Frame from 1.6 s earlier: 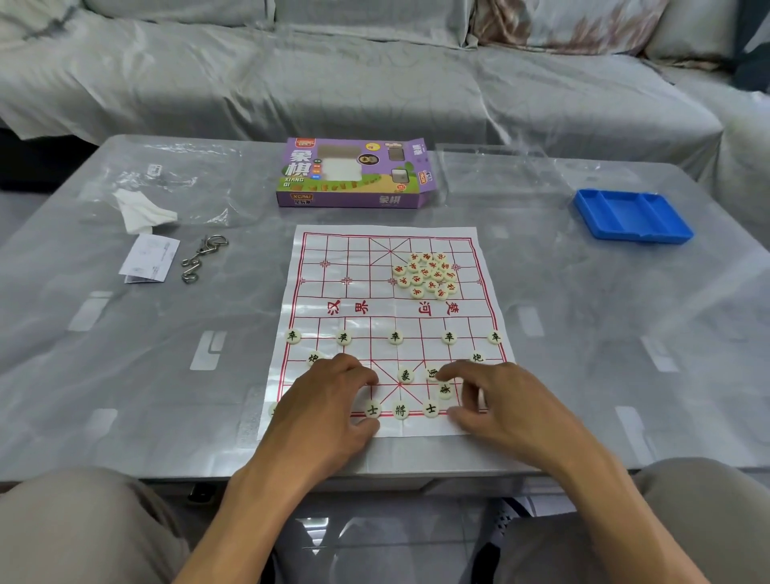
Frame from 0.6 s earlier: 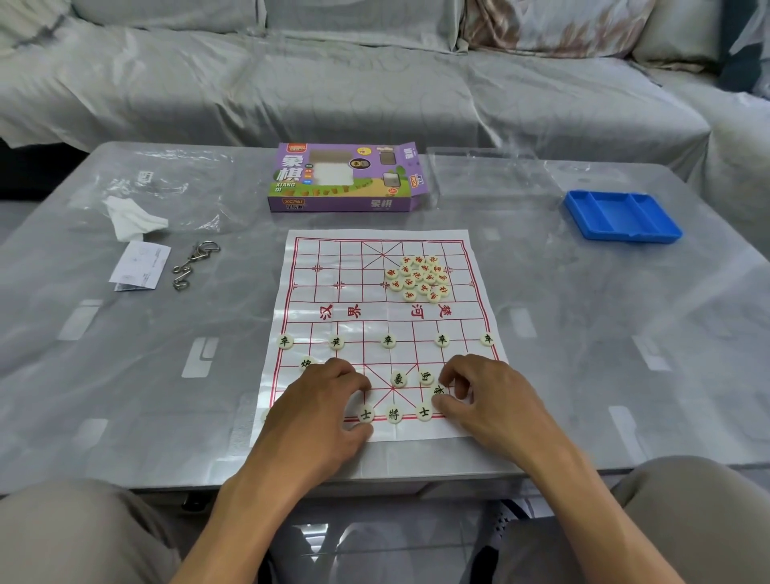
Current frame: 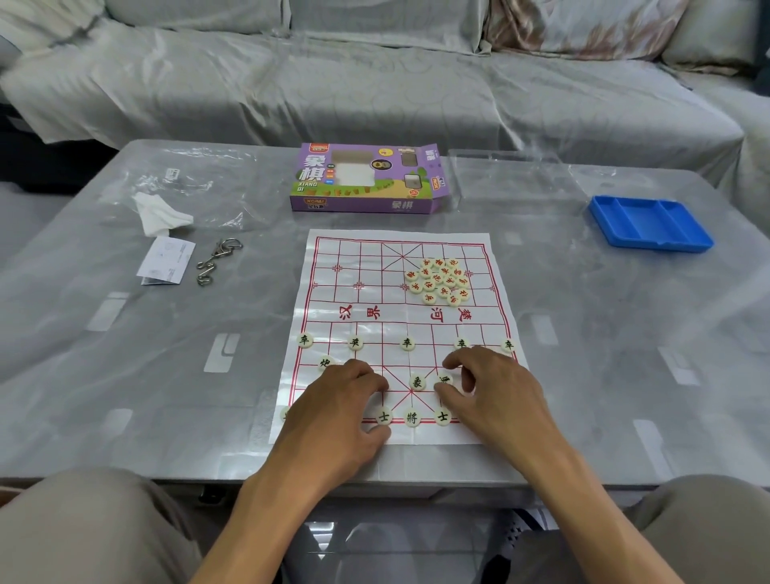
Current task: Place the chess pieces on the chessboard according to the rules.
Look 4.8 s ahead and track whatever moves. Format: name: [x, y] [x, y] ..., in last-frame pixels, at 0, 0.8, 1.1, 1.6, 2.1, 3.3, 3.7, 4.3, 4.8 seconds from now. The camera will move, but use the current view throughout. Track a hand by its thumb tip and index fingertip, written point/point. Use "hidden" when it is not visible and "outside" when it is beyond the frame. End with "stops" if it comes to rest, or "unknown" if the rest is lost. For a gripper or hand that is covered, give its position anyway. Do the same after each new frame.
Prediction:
black elephant chess piece: [417, 383] [417, 383] [417, 383] [419, 380] [479, 417] [471, 418] stops
black horse chess piece: [444, 379] [444, 379] [451, 383] [449, 384] [448, 384] [506, 412] [504, 417] hidden hidden
right hand: [437, 374]/[441, 358] [454, 385]/[461, 372] [446, 379]/[452, 368] [409, 378]/[416, 366] [472, 416]/[477, 406] [502, 413]/[497, 397] [502, 420]/[486, 400] [492, 396]/[480, 383] [466, 383]/[458, 376]

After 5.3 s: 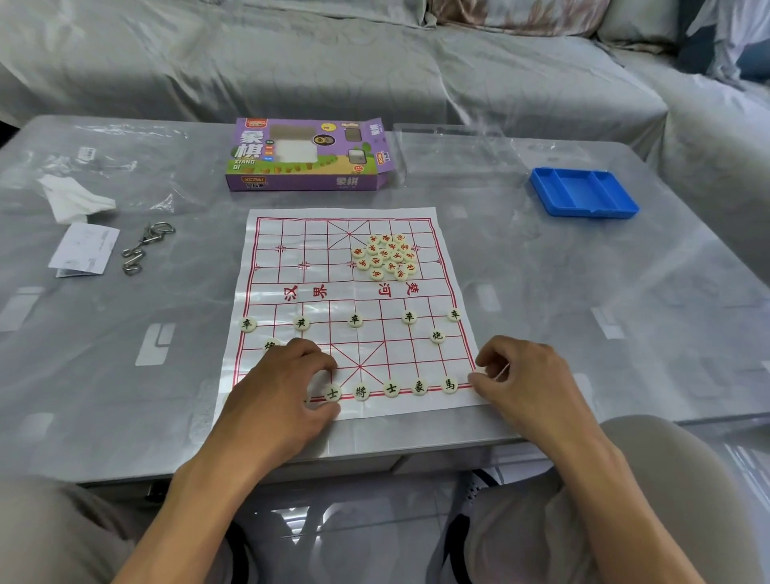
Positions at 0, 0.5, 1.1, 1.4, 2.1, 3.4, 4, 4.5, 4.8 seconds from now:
left hand: [341, 399]/[342, 369] [343, 397]/[339, 372] [346, 394]/[340, 368] [346, 393]/[339, 368] [343, 396]/[338, 373] [336, 395]/[335, 380] [334, 390]/[332, 372] [342, 377]/[337, 387] [347, 381]/[341, 388]
right hand: [470, 369]/[478, 364] [465, 380]/[465, 365] [451, 382]/[449, 357] [446, 380]/[440, 362] [458, 379]/[457, 354] [389, 393]/[386, 380] [419, 378]/[422, 364] [380, 393]/[389, 375] [377, 400]/[385, 374]

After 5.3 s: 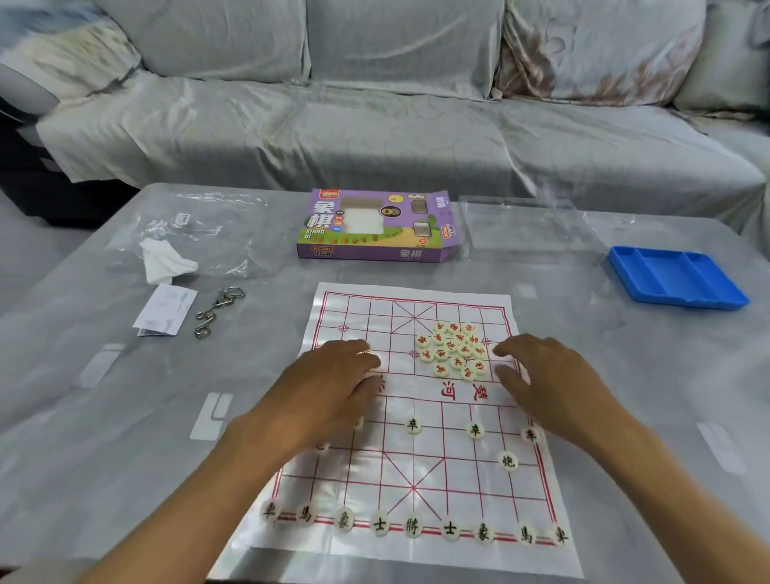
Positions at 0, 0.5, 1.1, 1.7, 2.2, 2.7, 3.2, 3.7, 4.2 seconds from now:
pile of red chess pieces: [452, 349] [452, 349] [436, 346] [427, 352] [416, 342] [411, 326] [421, 348] [411, 336] [419, 325]
left hand: [378, 374]/[370, 379] [368, 365]/[357, 375] [367, 360]/[347, 374] [374, 364]/[373, 355] [380, 367]/[372, 363] [376, 365]/[373, 359] [391, 362]/[376, 341] [392, 355]/[377, 341] [383, 361]/[373, 349]
right hand: [494, 362]/[491, 347] [493, 361]/[489, 346] [446, 320]/[458, 316] [463, 330]/[460, 318] [419, 378]/[431, 360] [402, 357]/[426, 348] [408, 304]/[405, 300] [420, 359]/[431, 336] [441, 368]/[452, 356]

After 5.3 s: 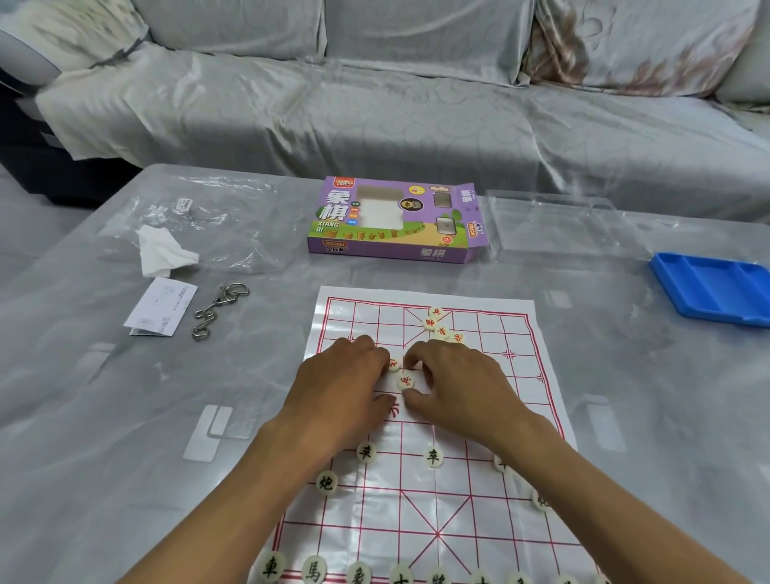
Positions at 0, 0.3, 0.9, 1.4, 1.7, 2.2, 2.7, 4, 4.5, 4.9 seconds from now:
red soldier chess piece: [407, 380] [407, 382] [545, 378] [545, 377] [543, 378] [543, 378] [543, 378] [543, 378] [543, 378] hidden
red soldier chess piece: [393, 365] [393, 365] [393, 365] [393, 365] [402, 363] [383, 344] hidden hidden hidden hidden
red-lettered chess piece: [414, 358] [414, 358] [414, 358] [414, 358] [414, 358] [414, 358] [414, 358] [386, 359] stops
pile of red chess pieces: [443, 330] [443, 330] [443, 330] [443, 330] [443, 330] [443, 330] [443, 330] [443, 330] [429, 338] [441, 336]
left hand: [400, 382]/[392, 359] [400, 380]/[392, 357] [399, 387]/[393, 365] [401, 386]/[398, 359] [401, 391]/[397, 347] [402, 393]/[389, 356] [386, 353]/[389, 339] [395, 365]/[389, 341] [368, 382]/[369, 349] [370, 392]/[365, 365]
right hand: [397, 382]/[403, 362] [394, 379]/[407, 363] [543, 387]/[537, 373] [538, 385]/[539, 370] [538, 402]/[530, 347] [510, 377]/[514, 339] [464, 381]/[462, 364] [449, 405]/[437, 397] [423, 362]/[425, 346] [456, 358]/[466, 348]

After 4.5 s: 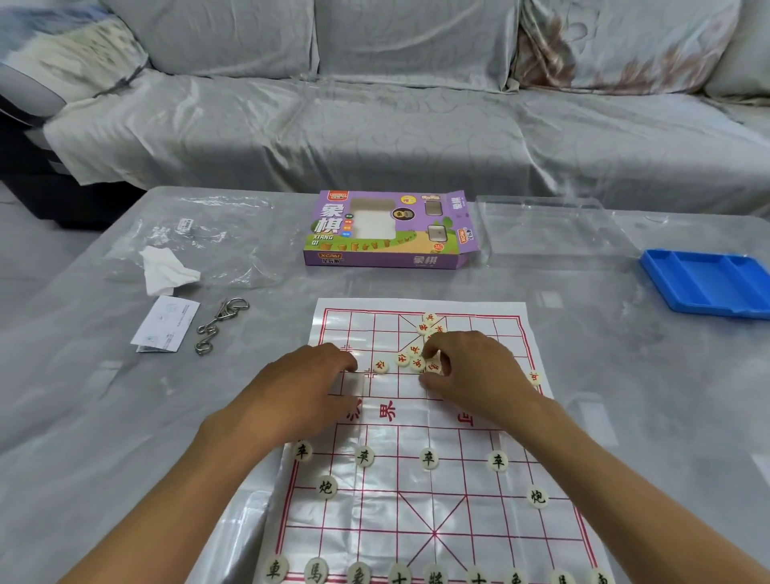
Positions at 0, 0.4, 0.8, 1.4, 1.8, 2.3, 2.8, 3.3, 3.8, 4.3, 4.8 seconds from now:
left hand: [363, 388]/[364, 356] [365, 397]/[361, 371] [370, 401]/[364, 376] [371, 402]/[364, 378] [374, 402]/[365, 376] [371, 400]/[361, 378] stops
right hand: [417, 366]/[419, 351] [448, 361]/[458, 351] [470, 372]/[482, 367] [472, 374]/[486, 369] [471, 372]/[484, 364] [425, 364]/[440, 367] [436, 332]/[454, 338] [433, 329]/[456, 332] [434, 349]/[427, 350] [418, 380]/[414, 362] [415, 373]/[416, 359]

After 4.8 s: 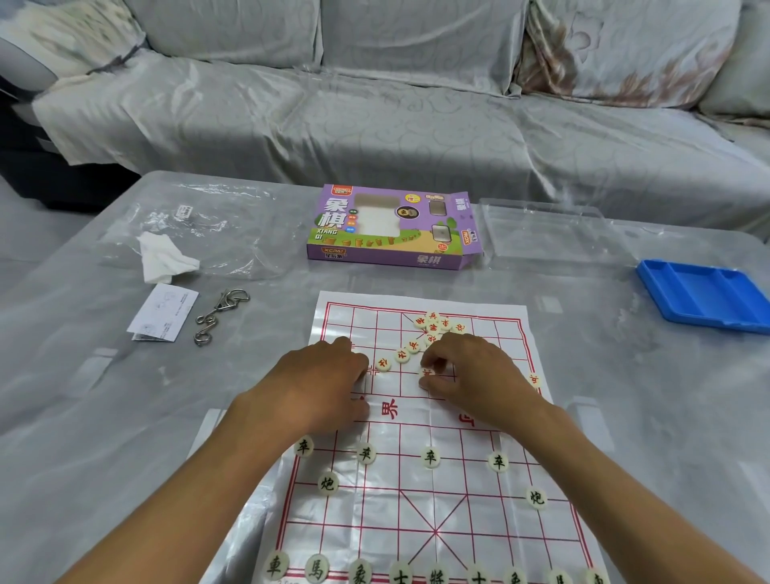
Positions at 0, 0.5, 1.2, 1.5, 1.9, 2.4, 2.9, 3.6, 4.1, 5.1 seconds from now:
red soldier chess piece: hidden [436, 318] [436, 318] [436, 318] [436, 318] [436, 318] [436, 317] [436, 315] [386, 365] [380, 376]
left hand: [373, 396]/[359, 375] [377, 403]/[367, 361] [374, 410]/[371, 360] [374, 403]/[373, 357] [342, 397]/[341, 366] [348, 395]/[344, 366] [347, 400]/[336, 375] [356, 374]/[383, 354] [337, 367]/[360, 336] [337, 378]/[350, 357]
right hand: [419, 372]/[419, 358] [520, 330]/[514, 318] [519, 349]/[514, 331] [473, 349]/[467, 332] [500, 345]/[484, 333] [474, 322]/[460, 317] [446, 316]/[431, 300] [431, 316]/[428, 309] [379, 371]/[379, 360] [365, 376]/[373, 354]

